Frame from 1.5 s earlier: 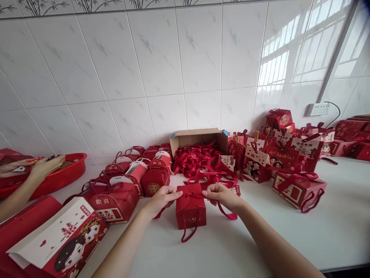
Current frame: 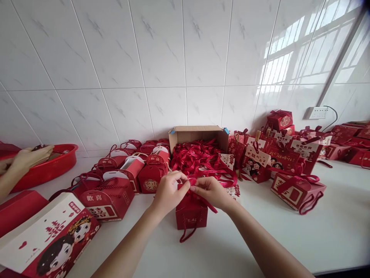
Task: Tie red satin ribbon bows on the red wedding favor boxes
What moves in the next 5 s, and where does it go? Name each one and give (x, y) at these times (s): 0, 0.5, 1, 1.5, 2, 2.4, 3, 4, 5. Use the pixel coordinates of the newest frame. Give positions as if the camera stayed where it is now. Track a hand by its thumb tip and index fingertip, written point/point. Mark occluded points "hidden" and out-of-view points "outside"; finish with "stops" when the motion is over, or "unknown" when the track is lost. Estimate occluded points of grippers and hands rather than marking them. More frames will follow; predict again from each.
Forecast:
red hexagonal favor box with cord handle: (191, 211) (191, 210) (193, 210) (193, 210) (192, 210) (192, 212) (192, 212) (189, 211) (184, 213)
red satin ribbon: (193, 185) (192, 189) (188, 187) (194, 179) (191, 182) (190, 186) (189, 191) (188, 187) (190, 199)
left hand: (188, 181)/(187, 185) (183, 192)/(177, 201) (177, 191)/(178, 195) (195, 173)/(199, 169) (186, 186)/(184, 189) (189, 191)/(184, 191) (188, 192)/(189, 185) (185, 189)/(185, 187) (185, 195)/(186, 193)
right hand: (190, 187)/(192, 193) (192, 189)/(192, 197) (191, 189)/(192, 195) (189, 189)/(197, 201) (191, 184)/(195, 190) (190, 187)/(196, 189) (189, 196)/(187, 188) (188, 189)/(184, 194) (190, 191)/(191, 182)

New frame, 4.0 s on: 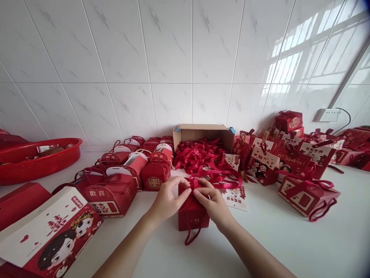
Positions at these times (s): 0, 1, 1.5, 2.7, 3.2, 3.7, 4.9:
red satin ribbon: (193, 186) (195, 198) (193, 199) (193, 198) (193, 197) (193, 198) (196, 194)
left hand: (189, 188)/(189, 186) (190, 194)/(191, 192) (187, 192)/(190, 189) (191, 192)/(186, 193) (188, 191)/(185, 196) (183, 193)/(179, 196) (193, 186)/(179, 195)
right hand: (193, 188)/(188, 194) (196, 191)/(197, 181) (204, 193)/(189, 204) (203, 192)/(192, 200) (206, 193)/(189, 203) (205, 195)/(188, 205) (201, 185)/(198, 187)

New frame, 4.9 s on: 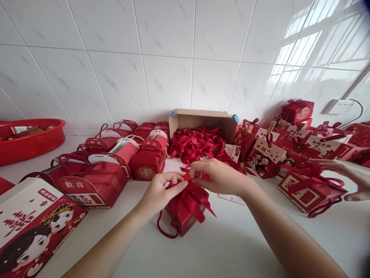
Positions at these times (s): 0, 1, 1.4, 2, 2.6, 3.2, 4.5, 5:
red hexagonal favor box with cord handle: (185, 208) (189, 211) (187, 210) (179, 213) (184, 211) stops
red satin ribbon: (190, 190) (193, 190) (192, 189) (184, 195) (187, 197) (187, 194) (187, 191) (186, 189)
left hand: (188, 181)/(171, 190) (190, 188)/(166, 189) (190, 187)/(169, 191) (187, 184)/(165, 191) (190, 187)/(173, 194) (189, 186)/(180, 189) (187, 186)/(170, 189) (186, 187)/(168, 187)
right hand: (198, 180)/(193, 182) (204, 178)/(208, 179) (202, 173)/(206, 175) (190, 217)/(195, 223) (204, 199)/(213, 198) (219, 206)/(223, 216) (193, 180)/(193, 182) (196, 177)/(198, 179)

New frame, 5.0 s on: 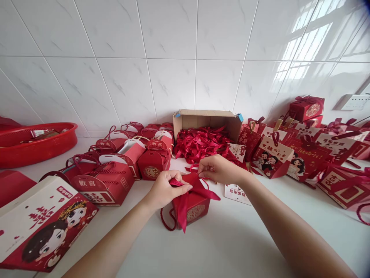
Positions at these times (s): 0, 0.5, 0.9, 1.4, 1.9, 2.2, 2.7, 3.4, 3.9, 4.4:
red hexagonal favor box with cord handle: (190, 204) (191, 202) (190, 203) (191, 204) (191, 204) (194, 210) (325, 187) stops
red satin ribbon: (191, 185) (190, 183) (187, 186) (186, 187) (185, 189) (186, 194) (341, 174) stops
red hexagonal favor box with cord handle: (154, 164) (154, 164) (154, 164) (154, 164) (154, 164) (154, 164) (154, 164) (149, 163) (164, 168) (187, 176)
left hand: (191, 185)/(173, 186) (189, 181)/(176, 186) (185, 170)/(191, 177) (187, 176)/(175, 187) (186, 176)/(177, 188) (184, 172)/(188, 181) (183, 167)/(187, 168) (164, 167)/(164, 163) (167, 167)/(157, 152) (176, 180)/(179, 160)
right hand: (201, 176)/(202, 178) (196, 174)/(194, 177) (192, 182)/(191, 178) (188, 190)/(189, 192) (189, 192)/(190, 193) (194, 203)/(195, 206) (348, 196)/(348, 192) (221, 176)/(218, 174) (226, 176)/(223, 174) (224, 182)/(220, 176)

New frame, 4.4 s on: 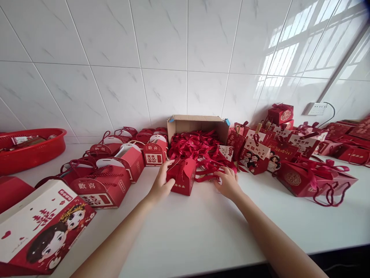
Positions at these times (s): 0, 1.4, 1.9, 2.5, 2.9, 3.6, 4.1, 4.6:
red hexagonal favor box with cord handle: (182, 176) (184, 175) (187, 174) (188, 175) (191, 174) (191, 173) stops
red satin ribbon: (209, 176) (243, 167) (232, 160) (220, 158) (216, 166) (216, 161) (219, 163) (215, 163)
left hand: (173, 180)/(175, 161) (167, 180)/(171, 160) (175, 182)/(168, 159) (166, 172)/(170, 161) (175, 175)/(178, 165) (176, 175)/(179, 162) (181, 175)/(182, 161) (182, 177)/(181, 161)
right hand: (215, 180)/(212, 175) (242, 158)/(239, 154) (232, 156)/(229, 162) (221, 165)/(221, 176) (217, 170)/(215, 173) (224, 163)/(220, 165) (221, 165)/(215, 164) (218, 167)/(213, 167)

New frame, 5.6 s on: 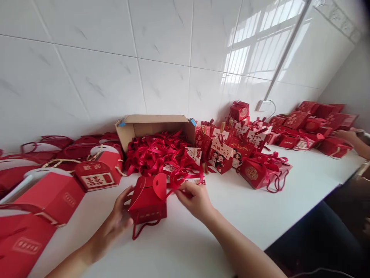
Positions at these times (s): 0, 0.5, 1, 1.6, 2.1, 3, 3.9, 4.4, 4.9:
red hexagonal favor box with cord handle: (149, 199) (133, 228) (133, 228) (133, 228) (133, 228) (143, 214) (147, 209) (145, 211) (144, 211)
red satin ribbon: (180, 182) (180, 177) (151, 211) (157, 216) (166, 209) (182, 215) (180, 213) stops
right hand: (178, 192)/(180, 197) (185, 169)/(194, 179) (165, 209)/(177, 228) (141, 207)/(150, 212) (150, 195)/(158, 197) (169, 186)/(173, 192) (165, 187)/(170, 191) (165, 185)/(170, 189) (166, 184)/(167, 187)

